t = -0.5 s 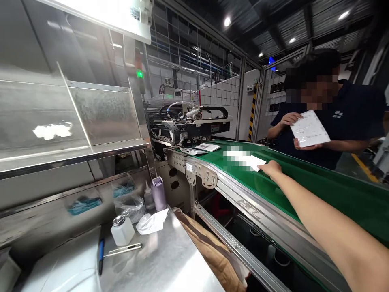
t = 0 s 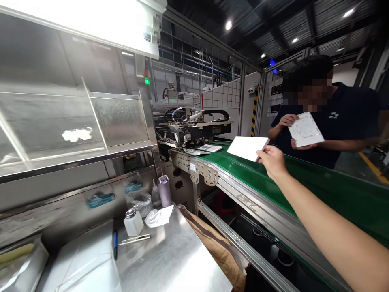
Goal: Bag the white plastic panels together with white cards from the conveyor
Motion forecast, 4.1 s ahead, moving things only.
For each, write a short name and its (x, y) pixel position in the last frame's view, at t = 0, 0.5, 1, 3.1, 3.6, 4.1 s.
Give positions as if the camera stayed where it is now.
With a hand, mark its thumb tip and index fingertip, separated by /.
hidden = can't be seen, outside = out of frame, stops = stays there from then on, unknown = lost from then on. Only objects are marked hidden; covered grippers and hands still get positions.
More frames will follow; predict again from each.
white plastic panel: (247, 148) outside outside outside outside outside
right hand: (256, 148)/(256, 147) outside outside outside unknown

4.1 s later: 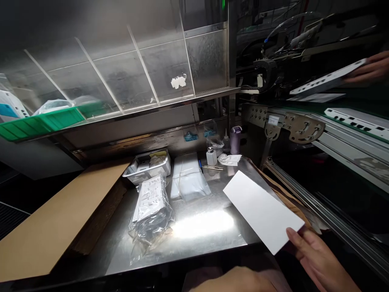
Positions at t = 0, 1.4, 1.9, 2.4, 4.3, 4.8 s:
white plastic panel: (263, 210) (245, 209) (244, 210) (244, 211) (225, 195) (218, 195)
left hand: outside (234, 254)/(228, 219) unknown

